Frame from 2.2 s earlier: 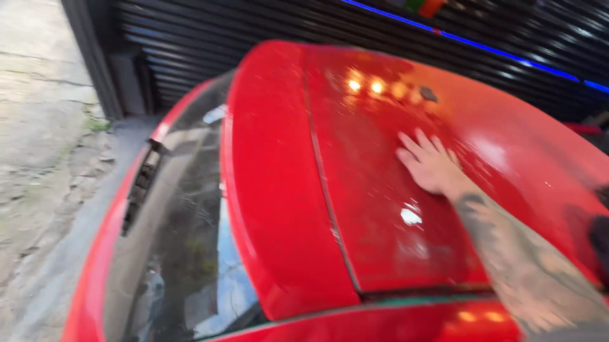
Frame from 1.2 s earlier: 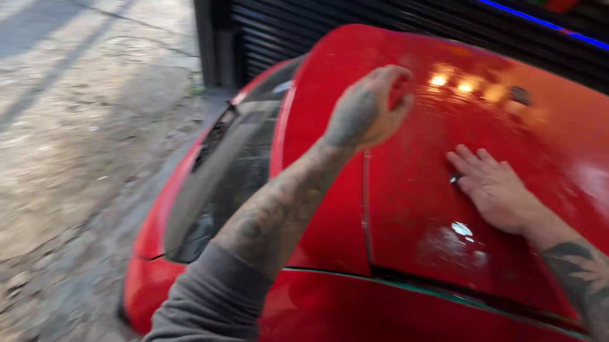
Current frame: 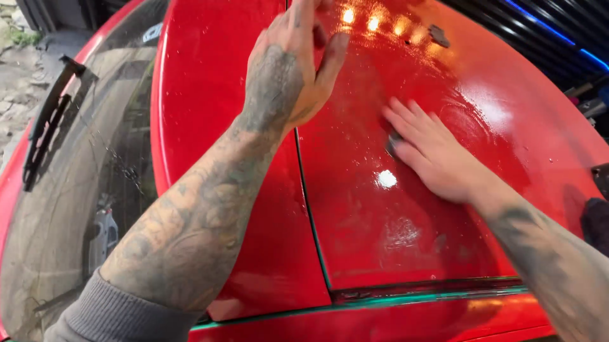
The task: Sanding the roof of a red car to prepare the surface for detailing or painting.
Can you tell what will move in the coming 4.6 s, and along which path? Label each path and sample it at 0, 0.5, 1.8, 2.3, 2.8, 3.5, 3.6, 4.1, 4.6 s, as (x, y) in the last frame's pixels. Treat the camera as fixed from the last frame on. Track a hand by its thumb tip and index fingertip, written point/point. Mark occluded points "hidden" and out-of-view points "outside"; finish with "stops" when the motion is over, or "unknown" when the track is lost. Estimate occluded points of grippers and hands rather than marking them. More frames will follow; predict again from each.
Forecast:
small dark sandpaper piece: (393, 143) (416, 122) (382, 157) (375, 102) (410, 169) (453, 193) (478, 183) (442, 180) (370, 214)
right hand: (400, 137)/(392, 100) (413, 123)/(407, 90) (385, 152)/(374, 113) (387, 111)/(383, 75) (418, 165)/(406, 123) (457, 200)/(453, 156) (471, 180)/(471, 140) (439, 182)/(438, 145) (376, 206)/(374, 160)

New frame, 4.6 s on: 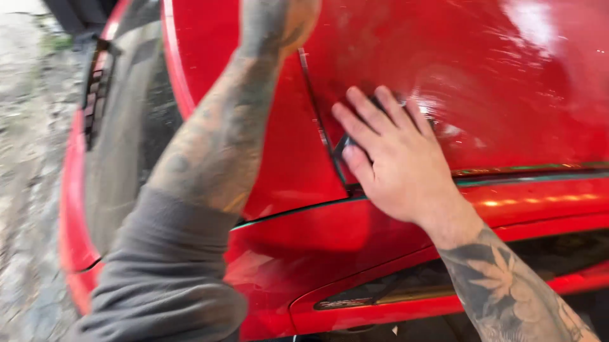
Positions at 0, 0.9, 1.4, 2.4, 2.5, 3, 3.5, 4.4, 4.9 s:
small dark sandpaper piece: (346, 147) (386, 112) (363, 110) (321, 81) (417, 61) hidden hidden (464, 88) (445, 35)
right hand: (350, 139)/(343, 95) (409, 109)/(408, 73) (386, 114)/(389, 74) (349, 80)/(351, 43) (418, 65)/(422, 37) (441, 56)/(441, 28) (425, 36)/(425, 9) (468, 79)/(464, 43) (456, 49)/(453, 17)

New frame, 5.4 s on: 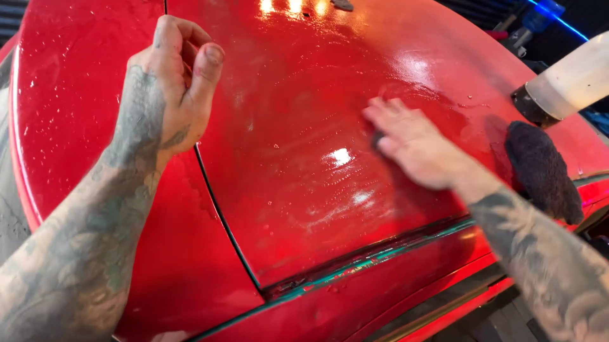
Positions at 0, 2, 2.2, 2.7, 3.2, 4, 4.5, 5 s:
small dark sandpaper piece: (378, 140) (372, 127) (351, 117) (301, 94) (332, 116) (264, 95) (283, 85) (301, 76)
left hand: (218, 52)/(203, 49) (212, 46)/(204, 41) (218, 59)/(209, 55) (209, 48)/(197, 42) (225, 56)/(210, 51) (226, 57)/(209, 56) (249, 73)/(228, 66) (241, 70)/(218, 58)
right hand: (380, 129)/(369, 96) (375, 119)/(361, 89) (355, 79)/(348, 55) (309, 92)/(293, 63) (337, 117)/(318, 87) (270, 100)/(255, 67) (269, 89)/(259, 70) (310, 78)/(303, 51)

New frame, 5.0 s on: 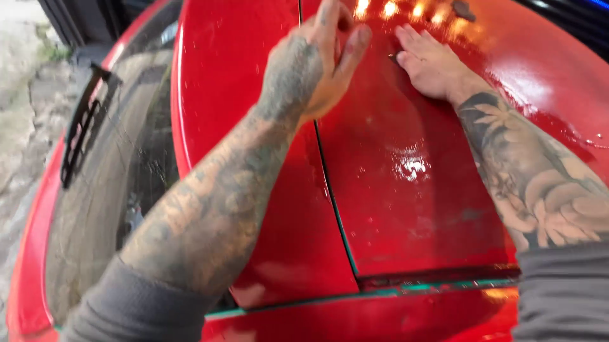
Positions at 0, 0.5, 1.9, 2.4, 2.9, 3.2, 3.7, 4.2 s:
small dark sandpaper piece: (393, 58) (423, 69) hidden (384, 106) (399, 195) (415, 163) (436, 118) (450, 104)
left hand: (366, 29)/(345, 14) (367, 38)/(345, 32) (358, 40)/(335, 28) (354, 39)/(329, 26) (354, 40)/(332, 21) (360, 45)/(332, 6) (355, 40)/(333, 24) (364, 35)/(342, 26)
right hand: (403, 61)/(402, 33) (431, 67)/(430, 41) (370, 71)/(362, 57) (387, 105)/(378, 70) (406, 209)/(382, 163) (368, 44)/(347, 24) (441, 121)/(432, 86) (447, 102)/(444, 70)

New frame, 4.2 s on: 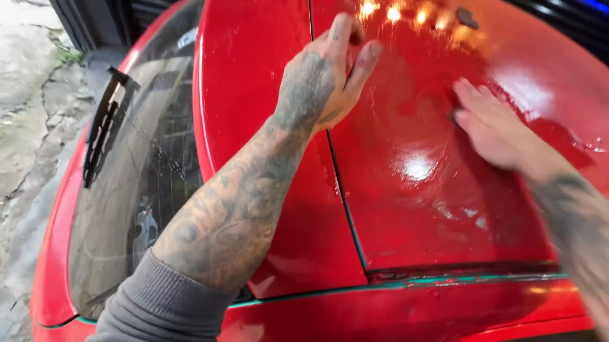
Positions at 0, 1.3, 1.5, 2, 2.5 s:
small dark sandpaper piece: (455, 116) (423, 181) hidden hidden hidden
left hand: (375, 48)/(355, 39) (353, 44)/(345, 46) (364, 27)/(355, 31) (362, 24)/(356, 24) (378, 19)/(366, 14)
right hand: (452, 114)/(450, 85) (436, 182)/(441, 144) (569, 178)/(582, 158) (556, 151)/(566, 127) (503, 106)/(505, 84)

